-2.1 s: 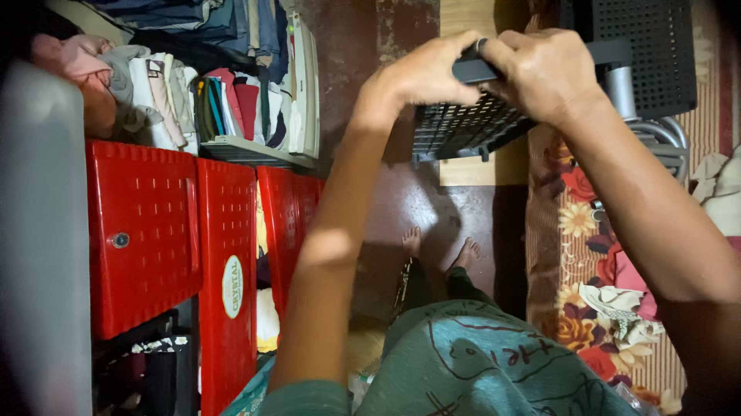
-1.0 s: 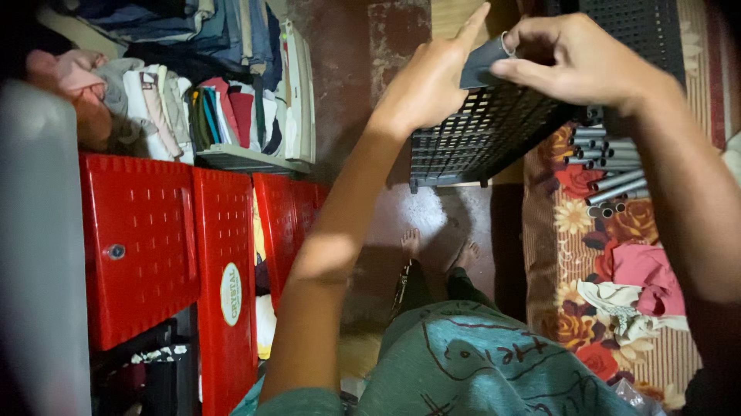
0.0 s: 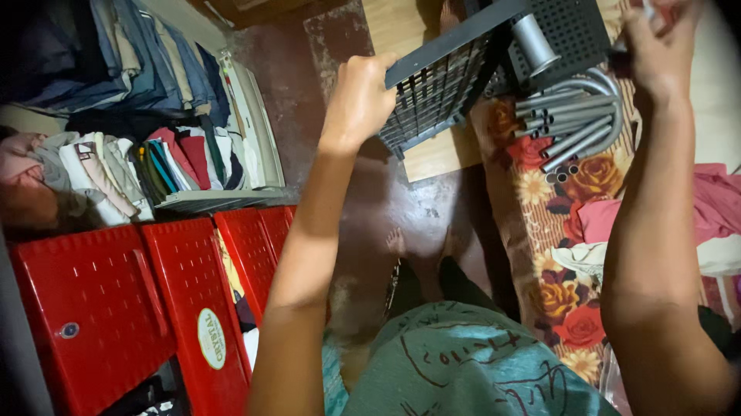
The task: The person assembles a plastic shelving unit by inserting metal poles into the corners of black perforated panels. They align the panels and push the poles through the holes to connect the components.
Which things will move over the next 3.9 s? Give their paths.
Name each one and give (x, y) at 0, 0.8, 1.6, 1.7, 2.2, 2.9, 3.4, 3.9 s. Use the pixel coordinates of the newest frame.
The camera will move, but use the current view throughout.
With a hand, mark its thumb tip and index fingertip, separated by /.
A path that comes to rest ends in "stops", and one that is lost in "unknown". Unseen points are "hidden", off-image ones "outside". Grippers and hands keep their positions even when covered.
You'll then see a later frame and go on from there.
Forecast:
black perforated shelf panel: (440, 83) (456, 73) (456, 79) (456, 79) (447, 91) (376, 108) (344, 122) (351, 129)
short gray metal tube: (625, 40) hidden (588, 149) (577, 153) (573, 170) (568, 193) stops
short gray metal tube: (534, 44) (538, 43) (535, 60) (536, 59) (529, 68) (441, 65) (385, 83) (392, 97)
left hand: (397, 81)/(401, 62) (406, 77)/(419, 56) (401, 83)/(420, 63) (402, 81)/(421, 64) (406, 82)/(408, 67) (378, 56)/(364, 47) (353, 53)/(326, 40) (358, 71)/(356, 58)
right hand: (632, 14)/outside (577, 153)/(582, 162) (544, 164)/(546, 150) (546, 152)/(538, 145) (571, 101)/(559, 97) (448, 17)/(433, 37) (356, 57)/(370, 74) (374, 87)/(385, 95)

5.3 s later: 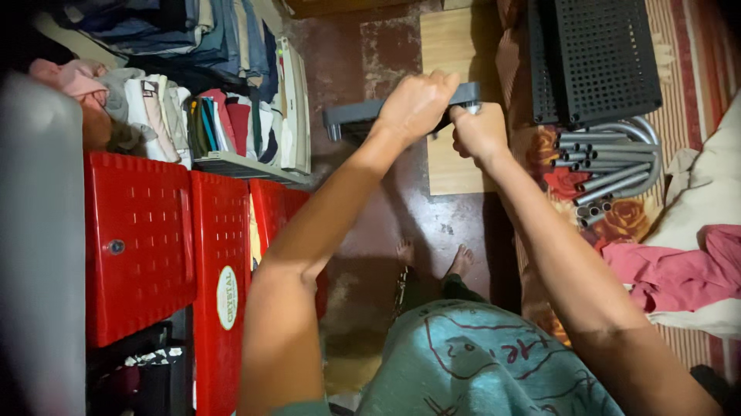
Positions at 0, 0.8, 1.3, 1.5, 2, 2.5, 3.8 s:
black perforated shelf panel: (399, 118) (398, 130) (410, 140) (410, 136) (414, 127) (424, 102) (397, 100)
short gray metal tube: (471, 116) (464, 116) (464, 123) (465, 121) (472, 119) (487, 118) (466, 89)
left hand: (440, 92)/(444, 86) (429, 90)/(431, 84) (433, 101)/(434, 85) (433, 98)/(433, 84) (438, 97)/(441, 82) (451, 71)/(463, 61) (484, 45)/(474, 77)
right hand: (452, 112)/(457, 124) (443, 112)/(452, 124) (443, 108)/(463, 116) (443, 112)/(457, 119) (446, 112)/(456, 122) (484, 102)/(495, 70) (469, 62)/(458, 59)

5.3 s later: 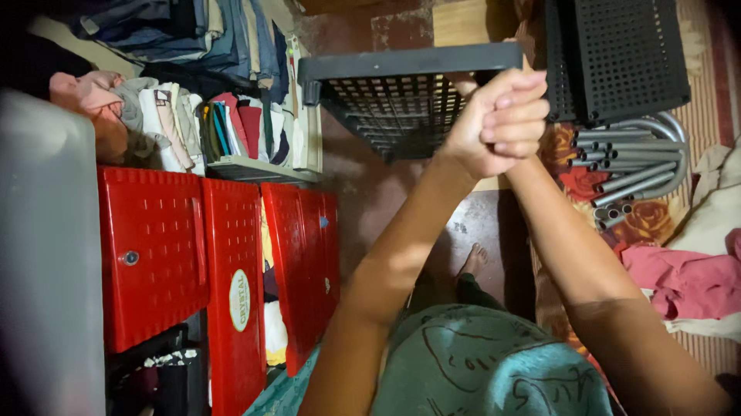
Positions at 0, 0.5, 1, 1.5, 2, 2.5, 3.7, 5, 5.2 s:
black perforated shelf panel: (405, 102) (399, 92) (432, 92) (417, 102) (421, 93) (437, 80) (420, 107) (404, 105) (406, 114)
short gray metal tube: (500, 106) (490, 110) (474, 115) (481, 121) (438, 118) (497, 98) (494, 88) hidden hidden
left hand: (534, 73)/(498, 103) (518, 77)/(502, 101) (510, 99)/(466, 117) (517, 95)/(492, 117) (474, 102)/(455, 120) (441, 76)/(412, 19) (458, 51)/(460, 43) (434, 75)/(436, 67) (428, 78)/(431, 66)
right hand: (550, 78)/(541, 59) (513, 56)/(496, 54) (476, 78)/(502, 71) (479, 78)/(496, 77) (457, 75)/(471, 76) (468, 50)/(499, 57) (464, 80)/(472, 84) (444, 104)/(471, 114) (441, 103)/(466, 111)

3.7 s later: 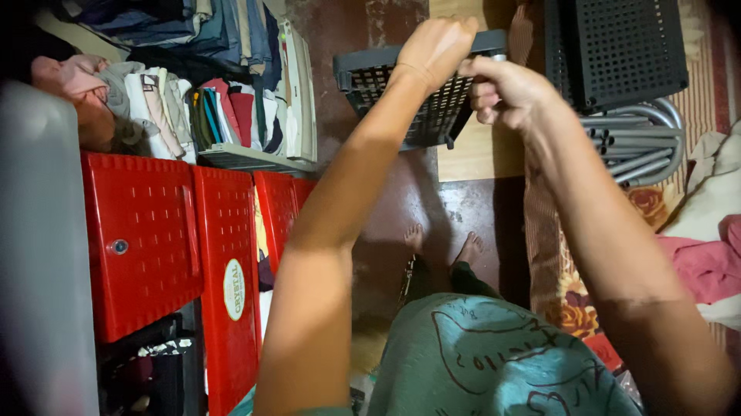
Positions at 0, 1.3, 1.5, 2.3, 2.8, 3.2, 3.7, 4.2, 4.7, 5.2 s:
black perforated shelf panel: (419, 98) (403, 96) (405, 105) (407, 107) (410, 117) (403, 109) (406, 103) (409, 103) (422, 109) (410, 102)
short gray metal tube: (496, 79) hidden hidden (467, 100) (466, 102) (465, 103) (467, 101) (466, 99) (469, 96) (471, 94)
left hand: (458, 40)/(460, 32) (434, 64)/(436, 56) (428, 68)/(431, 55) (430, 78)/(429, 60) (441, 79)/(435, 63) (433, 86)/(432, 65) (435, 82)/(433, 58) (431, 71)/(432, 57) (447, 70)/(440, 42) (439, 79)/(435, 52)
right hand: (465, 70)/(474, 74) (445, 95)/(473, 105) (441, 94)/(467, 102) (438, 97)/(453, 105) (442, 102)/(470, 106) (443, 101)/(449, 112) (444, 95)/(447, 111) (444, 93)/(451, 115) (448, 88)/(473, 95) (450, 93)/(458, 112)

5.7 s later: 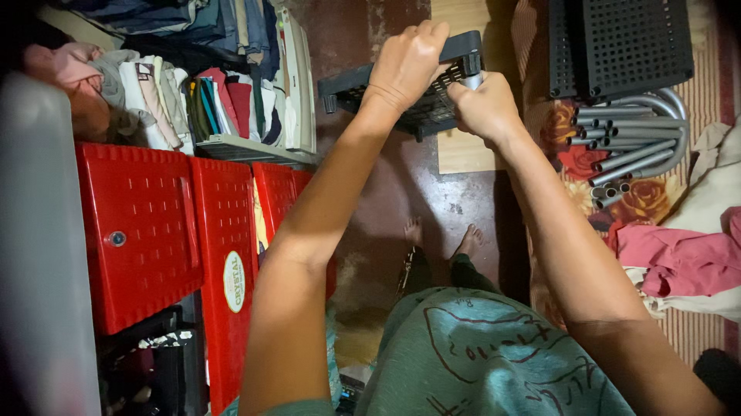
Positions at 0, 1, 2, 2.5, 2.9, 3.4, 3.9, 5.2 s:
black perforated shelf panel: (411, 92) (434, 101) (476, 104) (489, 98) (499, 86) (499, 84) (496, 87) (454, 109)
short gray metal tube: (471, 88) (499, 96) (578, 136) (590, 156) (587, 161) (597, 151) (594, 148) hidden
left hand: (446, 62)/(434, 39) (465, 68)/(463, 52) (511, 70)/(500, 53) (520, 66)/(511, 50) (536, 58)/(528, 38) (525, 62)/(521, 42) (518, 65)/(514, 45) (490, 83)/(484, 47)
right hand: (452, 86)/(458, 102) (487, 103)/(493, 93) (571, 133)/(571, 134) (579, 149)/(579, 149) (576, 156)/(578, 156) (587, 135)/(585, 135) (587, 134)/(583, 132) (499, 104)/(501, 90)

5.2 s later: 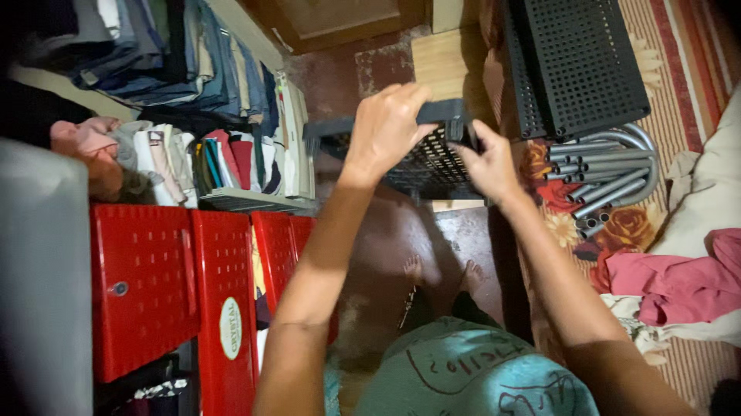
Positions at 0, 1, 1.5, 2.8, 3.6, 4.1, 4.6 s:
black perforated shelf panel: (411, 153) (382, 150) (373, 138) (385, 149) (460, 96) (425, 126) (399, 158)
left hand: (436, 130)/(424, 103) (386, 143)/(379, 133) (320, 153)/(332, 144) (293, 109)/(302, 106) (362, 157)/(343, 138) (284, 153)/(293, 160) (273, 155)/(279, 161)
right hand: (453, 145)/(453, 133) (380, 182)/(385, 131) (348, 190)/(350, 146) (428, 137)/(427, 130) (550, 91)/(518, 90) (518, 124)/(486, 122) (482, 164)/(463, 166)

